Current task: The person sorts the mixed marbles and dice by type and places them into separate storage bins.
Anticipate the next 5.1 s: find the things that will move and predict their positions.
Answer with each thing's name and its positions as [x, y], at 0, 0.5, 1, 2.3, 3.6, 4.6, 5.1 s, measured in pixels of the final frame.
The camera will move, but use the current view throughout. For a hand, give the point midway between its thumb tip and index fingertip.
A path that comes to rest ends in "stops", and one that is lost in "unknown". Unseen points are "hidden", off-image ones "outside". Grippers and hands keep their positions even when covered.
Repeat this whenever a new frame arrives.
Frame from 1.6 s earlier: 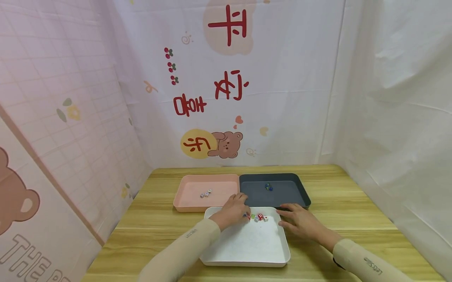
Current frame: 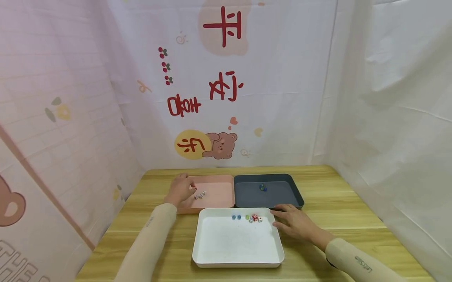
small red die: [194, 188] [190, 195] [192, 198] hidden [192, 198] stops
left hand: [194, 191] [189, 197] [192, 196] [224, 192] [252, 219] stops

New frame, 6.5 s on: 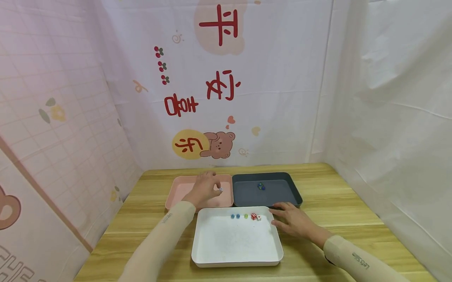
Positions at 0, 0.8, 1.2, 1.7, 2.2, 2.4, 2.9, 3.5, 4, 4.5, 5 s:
white die with blue dots: [220, 190] [198, 193] [195, 197] [196, 197] hidden hidden hidden hidden [196, 200] stops
left hand: [221, 192] [198, 195] [195, 201] [197, 199] [204, 192] [210, 191] [222, 192] [233, 198] [247, 209] [256, 217] [255, 219]

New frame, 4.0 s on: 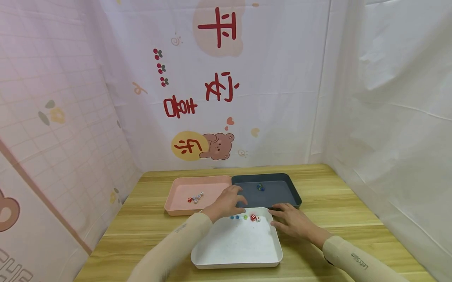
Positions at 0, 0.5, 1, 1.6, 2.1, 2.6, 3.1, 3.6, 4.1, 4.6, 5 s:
large red die: [253, 217] [253, 217] [252, 218] [252, 217] [247, 205] [231, 189] [214, 187] [203, 191] [203, 194] [204, 200] [204, 200]
left hand: [247, 210] [255, 218] [254, 220] [254, 220] [248, 208] [233, 195] [215, 192] [204, 195] stops

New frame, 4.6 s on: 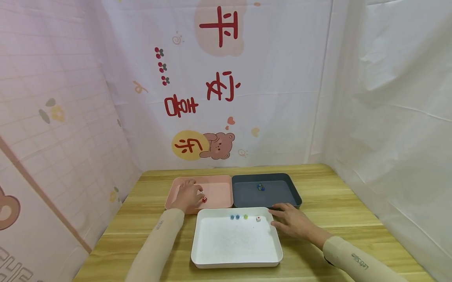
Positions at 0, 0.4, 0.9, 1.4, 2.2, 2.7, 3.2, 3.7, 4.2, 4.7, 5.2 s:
white die with red dot: [258, 219] [258, 219] [258, 219] [258, 219] [258, 219] [258, 219] [258, 219] [258, 218] [257, 215] [254, 208] [246, 197]
left hand: [203, 195] [201, 195] [203, 196] [212, 194] [242, 198] [259, 211] [259, 219] [259, 221] [258, 218] [256, 210] [246, 199]

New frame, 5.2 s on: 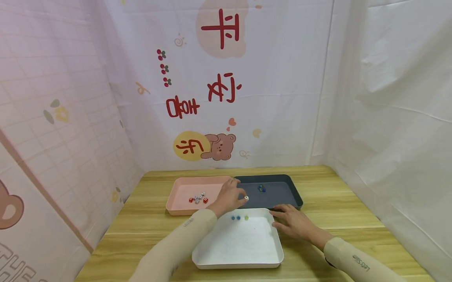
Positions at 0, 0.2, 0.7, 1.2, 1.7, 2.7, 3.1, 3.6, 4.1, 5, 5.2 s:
white die with red dot: [246, 198] [240, 192] [222, 185] [211, 188] [208, 191] [206, 196] stops
left hand: [247, 200] [241, 195] [223, 188] [212, 190] [208, 194] [205, 193] [205, 199] [204, 209] [201, 222] stops

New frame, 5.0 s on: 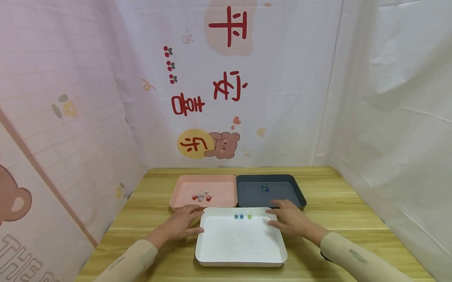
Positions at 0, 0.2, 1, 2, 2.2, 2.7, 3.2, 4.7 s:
yellow-green glass marble: [249, 216] [249, 216] [249, 216] [254, 207] [258, 199] [267, 189] [269, 191] hidden
right hand: [269, 218] [263, 218] [252, 219] [256, 210] [260, 202] [269, 191] [271, 192] [258, 196]

